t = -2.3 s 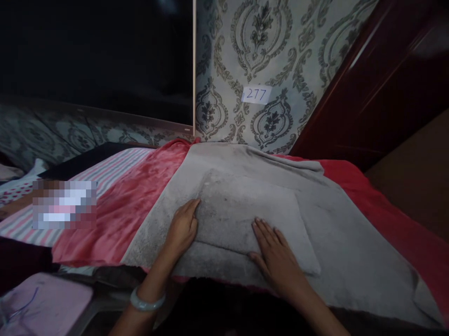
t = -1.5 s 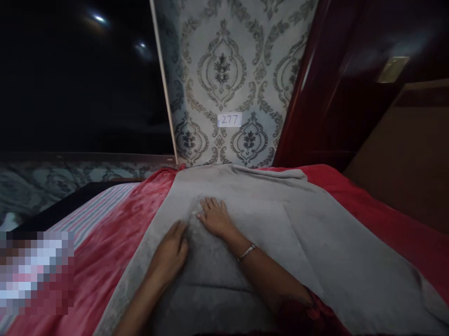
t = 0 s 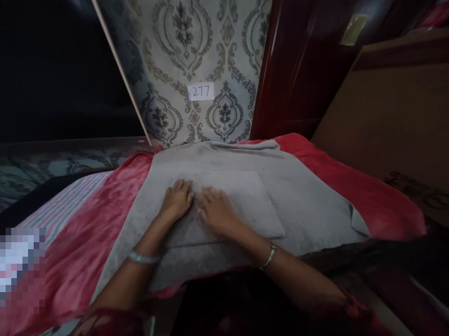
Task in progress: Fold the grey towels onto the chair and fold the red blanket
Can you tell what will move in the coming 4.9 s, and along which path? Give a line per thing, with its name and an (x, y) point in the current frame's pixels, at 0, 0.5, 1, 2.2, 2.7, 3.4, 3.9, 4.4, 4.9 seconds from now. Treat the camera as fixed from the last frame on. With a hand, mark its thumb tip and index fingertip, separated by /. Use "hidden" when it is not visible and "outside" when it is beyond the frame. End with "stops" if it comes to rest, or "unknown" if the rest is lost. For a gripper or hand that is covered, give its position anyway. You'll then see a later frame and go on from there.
left hand: (189, 193)/(188, 181) (188, 205)/(187, 192) (163, 218)/(158, 205) (179, 225)/(181, 209) (178, 226)/(180, 210) (174, 227)/(179, 211) (174, 227)/(179, 211) (174, 224)/(177, 209) (168, 211)/(164, 201)
right hand: (200, 208)/(200, 193) (245, 227)/(246, 206) (249, 224)/(243, 204) (190, 239)/(184, 219) (207, 229)/(197, 209) (175, 193)/(176, 182) (181, 194)/(182, 180) (238, 184)/(239, 174) (255, 186)/(257, 172)

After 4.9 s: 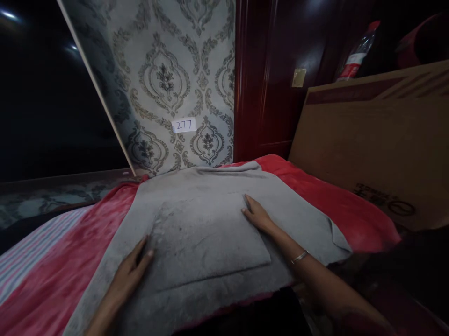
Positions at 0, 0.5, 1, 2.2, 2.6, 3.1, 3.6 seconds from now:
small folded grey towel: (205, 235) (205, 235) (205, 235) (184, 242) (209, 225) (225, 181) (218, 233)
left hand: (151, 248)/(148, 236) (164, 225)/(160, 233) (158, 230)/(164, 224) (146, 245)/(165, 228) (125, 285)/(167, 242) (164, 206)/(168, 203) (184, 220)/(183, 216)
right hand: (242, 210)/(243, 195) (227, 215)/(224, 204) (209, 213)/(205, 196) (187, 211)/(194, 207) (209, 178)/(219, 171) (258, 134)/(259, 125) (244, 203)/(240, 202)

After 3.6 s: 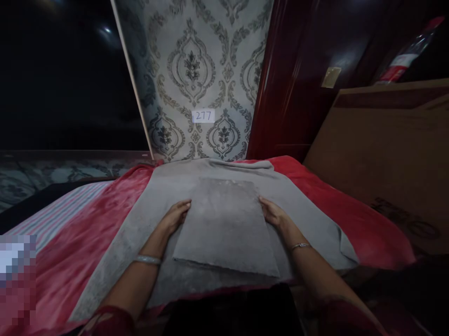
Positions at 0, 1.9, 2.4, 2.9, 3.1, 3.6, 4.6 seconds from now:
small folded grey towel: (225, 222) (247, 190) (247, 190) outside outside outside outside
right hand: (254, 199)/(249, 197) (260, 199)/(254, 182) (271, 201)/(269, 185) unknown

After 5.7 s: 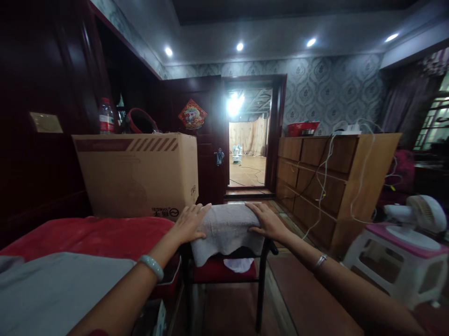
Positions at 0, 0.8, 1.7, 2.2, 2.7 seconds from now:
left hand: (204, 236)/(211, 205) (198, 231)/(203, 209) (182, 248)/(191, 219) unknown
right hand: (248, 229)/(244, 204) (252, 228)/(243, 205) (249, 236)/(236, 209) (209, 270)/(190, 241) outside

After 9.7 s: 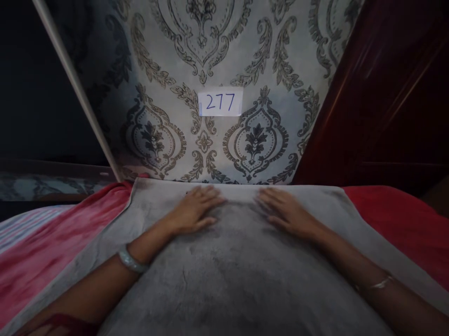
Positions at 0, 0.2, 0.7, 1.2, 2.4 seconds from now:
large grey towel: (235, 261) (235, 261) (235, 261) (235, 261) (245, 270)
left hand: (214, 220)/(220, 200) (213, 219)/(218, 203) (182, 199)/(186, 186) (155, 189)/(145, 183) (138, 186)/(135, 187)
right hand: (266, 217)/(257, 197) (266, 221)/(258, 205) (307, 204)/(301, 194) (331, 200)/(346, 196) (352, 198)/(354, 198)

